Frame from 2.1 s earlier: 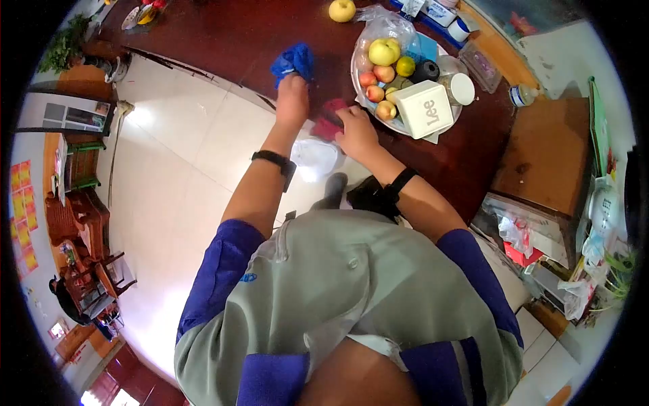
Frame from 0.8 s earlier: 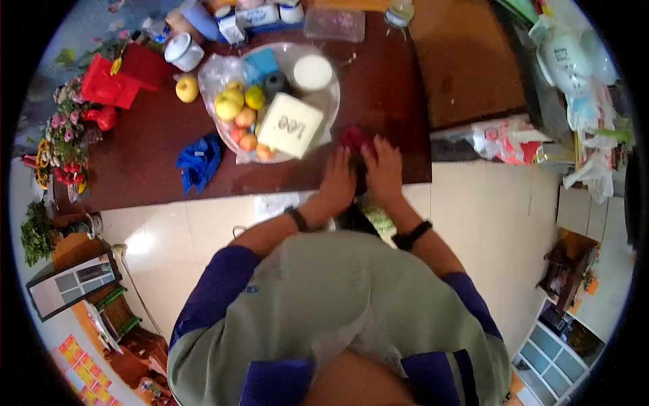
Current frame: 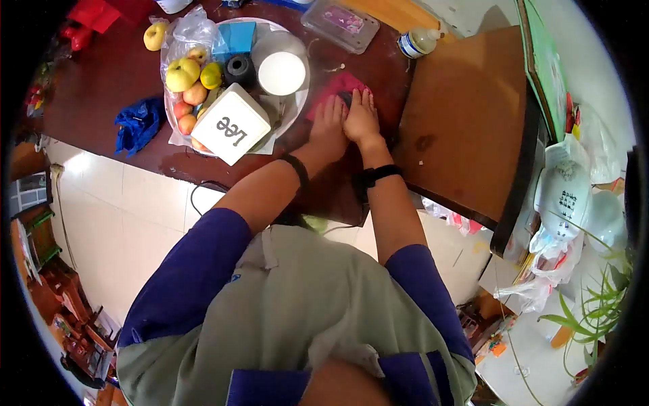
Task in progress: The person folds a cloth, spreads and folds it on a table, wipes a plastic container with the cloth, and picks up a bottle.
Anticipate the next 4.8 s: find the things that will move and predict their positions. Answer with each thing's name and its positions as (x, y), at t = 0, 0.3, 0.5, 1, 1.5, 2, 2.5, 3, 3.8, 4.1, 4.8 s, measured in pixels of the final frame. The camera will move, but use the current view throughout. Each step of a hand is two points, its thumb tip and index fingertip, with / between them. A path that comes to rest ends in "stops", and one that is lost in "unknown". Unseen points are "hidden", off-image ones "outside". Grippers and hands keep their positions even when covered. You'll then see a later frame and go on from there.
red and black cloth: (341, 93) (339, 135) (345, 121) (400, 74) (386, 58) (388, 113) (377, 195) (411, 248) (386, 265) (409, 269) (417, 273)
clear plastic container with purple label: (341, 22) (341, 22) (341, 22) (341, 22) (340, 29) (364, 92) (344, 154) (362, 216) (371, 202) (356, 201) (360, 216)
left hand: (343, 131)/(342, 108) (325, 180)/(323, 166) (334, 164)/(334, 145) (341, 42)/(327, 50) (342, 38)/(338, 48) (350, 115)/(342, 113) (317, 169)/(321, 158) (340, 221)/(352, 213) (344, 216)/(360, 209) (331, 199)/(346, 194) (342, 218)/(338, 216)
right hand: (347, 112)/(358, 88) (338, 165)/(340, 135) (345, 149)/(351, 124) (398, 79)/(393, 76) (384, 56)/(382, 52) (379, 130)/(410, 107) (364, 217)/(392, 198) (395, 259)/(427, 248) (381, 284)/(404, 265) (410, 282)/(429, 269) (413, 289)/(444, 287)

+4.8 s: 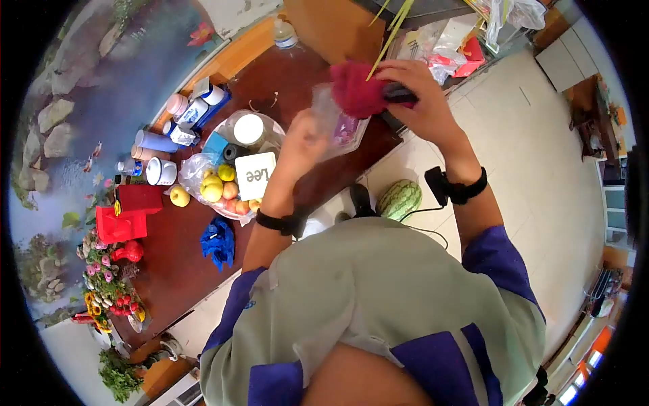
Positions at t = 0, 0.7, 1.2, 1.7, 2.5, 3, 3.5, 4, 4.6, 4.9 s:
red and black cloth: (365, 90) (362, 94) (399, 98) (361, 83) (327, 85) (323, 103) (343, 129) (353, 109) (356, 123) (366, 92)
clear plastic container with purple label: (340, 122) (340, 127) (351, 126) (345, 113) (328, 112) (318, 103) (306, 94) (306, 114) (312, 99) (314, 113)
left hand: (326, 132)/(318, 132) (329, 135)/(325, 126) (330, 131)/(330, 120) (337, 116)/(332, 114) (313, 114)/(313, 117) (298, 114)/(302, 113) (278, 107)/(281, 106) (278, 114)/(281, 93) (288, 101)/(314, 90) (306, 112)/(340, 109)
right hand: (393, 101)/(383, 72) (362, 103)/(356, 69) (401, 101)/(393, 78) (365, 87)/(363, 54) (331, 91)/(316, 65) (336, 110)/(316, 86) (356, 139)/(341, 125) (363, 117)/(344, 88) (358, 127)/(347, 99) (372, 86)/(365, 57)

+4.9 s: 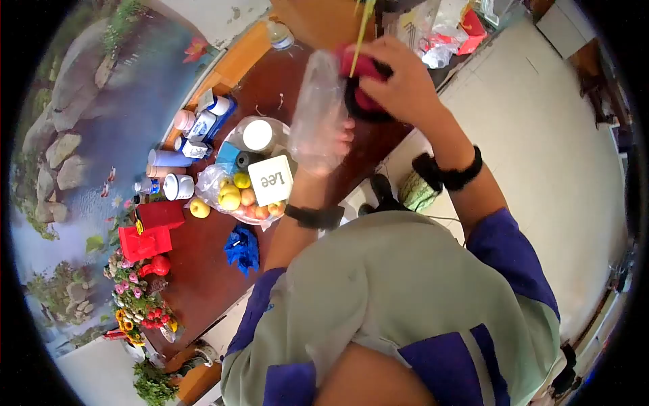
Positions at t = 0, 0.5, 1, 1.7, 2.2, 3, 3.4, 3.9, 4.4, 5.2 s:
red and black cloth: (363, 84) (327, 130) (362, 120) (304, 116) (276, 174) (260, 187) (267, 167) (331, 141) (327, 122) (261, 106)
clear plastic container with purple label: (318, 112) (299, 112) (327, 102) (257, 124) (226, 175) (223, 185) stops
left hand: (309, 112)/(343, 104) (345, 135)/(343, 114) (303, 117)/(331, 116) (246, 146)/(262, 142) (214, 186)/(223, 192) (207, 193)/(199, 194) (255, 181)/(247, 174) (315, 154)/(307, 153) (341, 161)/(332, 155) (313, 118)/(301, 113)
right hand: (369, 77)/(356, 49) (339, 138)/(316, 117) (344, 101)/(343, 91) (312, 114)/(297, 89) (263, 164)/(257, 149) (241, 176)/(240, 175) (255, 155)/(252, 145) (339, 119)/(330, 110) (333, 120)/(328, 95) (277, 109)/(248, 113)

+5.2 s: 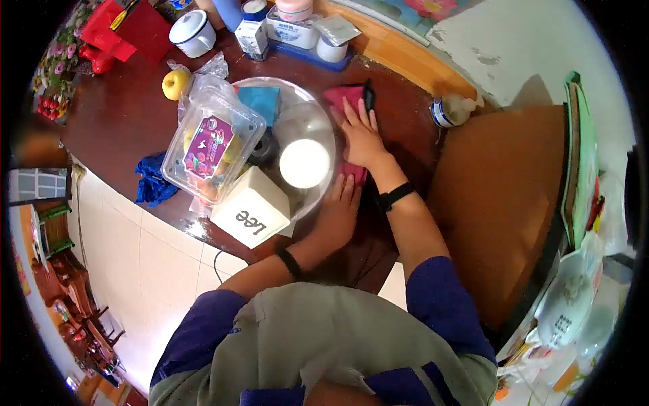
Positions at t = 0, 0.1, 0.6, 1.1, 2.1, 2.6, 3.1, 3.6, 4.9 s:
red and black cloth: (351, 122) (345, 120) (348, 125) (362, 103) (365, 101) (364, 96) (367, 94) (367, 101) (392, 169)
left hand: (353, 208)/(356, 186) (355, 205)/(356, 184) (364, 192)/(363, 169) (377, 167)/(372, 146) (378, 153)/(376, 130) (377, 150)/(375, 126) (377, 152)/(374, 129) (370, 156)/(369, 132) (359, 214)/(367, 196)
right hand: (351, 145)/(334, 106) (348, 139)/(330, 101) (338, 118)/(315, 91) (352, 95)/(354, 63) (368, 96)/(373, 81) (364, 91)/(367, 73) (366, 95)/(370, 78) (365, 104)/(379, 87) (384, 168)/(409, 157)

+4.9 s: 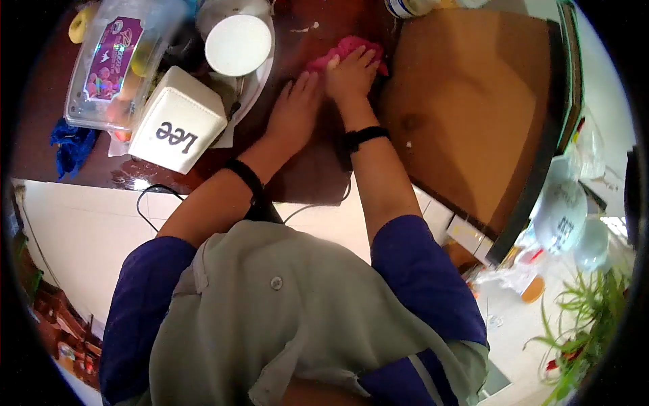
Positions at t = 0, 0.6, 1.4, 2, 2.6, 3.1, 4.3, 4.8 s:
red and black cloth: (345, 56) (329, 205) (327, 218) (265, 149) (320, 198) (294, 188) (348, 55) (365, 68)
left hand: (310, 109)/(317, 88) (294, 216)/(305, 209) (299, 214)/(311, 209) (203, 195)/(213, 174) (284, 209)/(304, 203) (239, 197)/(252, 191) (339, 84)/(348, 55) (352, 71)/(363, 56)
right hand: (334, 57)/(363, 45) (337, 204)/(350, 201) (338, 211)/(350, 208) (251, 149)/(272, 125) (325, 202)/(340, 199) (288, 188)/(310, 177) (350, 56)/(360, 42) (349, 76)/(380, 62)

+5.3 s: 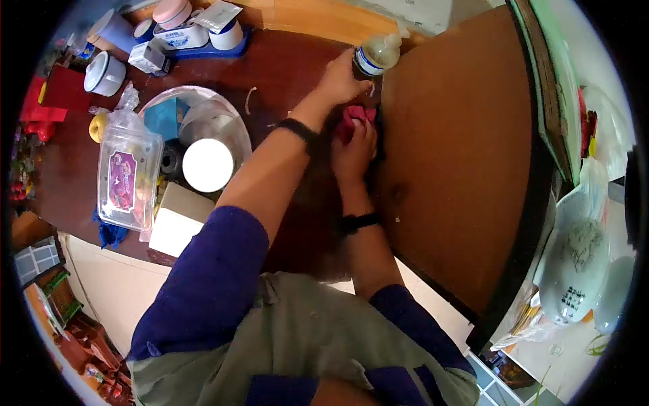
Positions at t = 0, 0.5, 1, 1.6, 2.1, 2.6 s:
red and black cloth: (355, 122) (366, 115) (366, 125) (349, 229) (331, 346) (361, 312)
pump bottle with blue label: (376, 55) (383, 52) (337, 79) (356, 182) (298, 306) (307, 342)
left hand: (370, 83)/(358, 50) (389, 67)/(376, 40) (348, 106)/(324, 68) (332, 248)/(332, 189) (285, 355)/(307, 314) (293, 373)/(322, 347)
right hand: (337, 136)/(354, 119) (342, 131)/(361, 117) (369, 128)/(369, 122) (353, 238)/(391, 199) (344, 351)/(354, 328) (364, 313)/(376, 290)

